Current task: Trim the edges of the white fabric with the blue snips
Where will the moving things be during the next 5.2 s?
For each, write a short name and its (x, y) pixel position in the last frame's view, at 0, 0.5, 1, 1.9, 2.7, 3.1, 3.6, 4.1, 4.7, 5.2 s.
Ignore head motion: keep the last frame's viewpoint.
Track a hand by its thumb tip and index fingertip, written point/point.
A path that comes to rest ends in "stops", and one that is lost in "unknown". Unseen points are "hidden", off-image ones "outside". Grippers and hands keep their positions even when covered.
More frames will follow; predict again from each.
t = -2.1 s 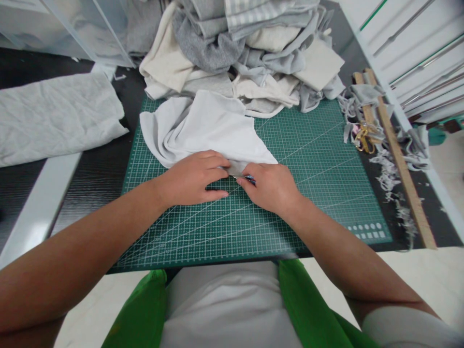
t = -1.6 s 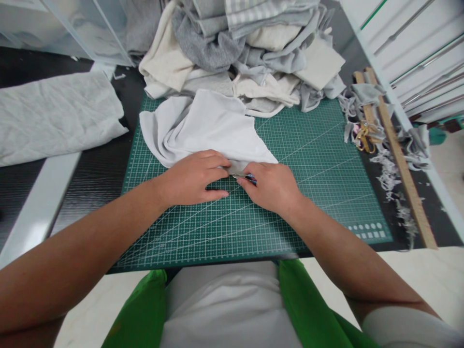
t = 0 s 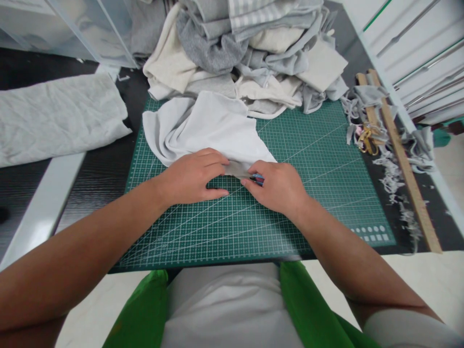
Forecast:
blue snips: (255, 177) (258, 172) (277, 156) (256, 169) (254, 170) stops
left hand: (228, 193)/(225, 178) (227, 192)/(222, 178) (227, 190)/(222, 174) (225, 187)/(229, 169) stops
right hand: (244, 177)/(249, 175) (247, 174)/(249, 169) (269, 158)/(269, 155) (245, 170)/(246, 164) (246, 169)/(246, 169) (247, 170)/(246, 170) (248, 171)/(247, 167) (243, 171)/(243, 169) stops

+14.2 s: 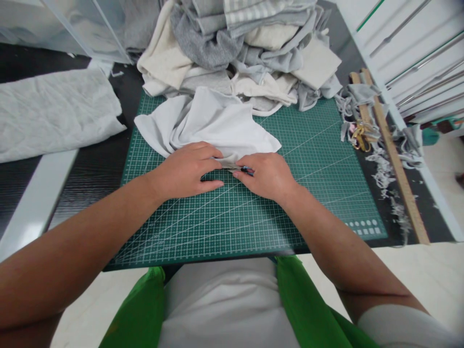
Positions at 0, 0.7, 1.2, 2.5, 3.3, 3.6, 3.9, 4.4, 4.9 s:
blue snips: (244, 169) (241, 170) (241, 169) (240, 170) (235, 168) (235, 169) (236, 168) (250, 165) (246, 167)

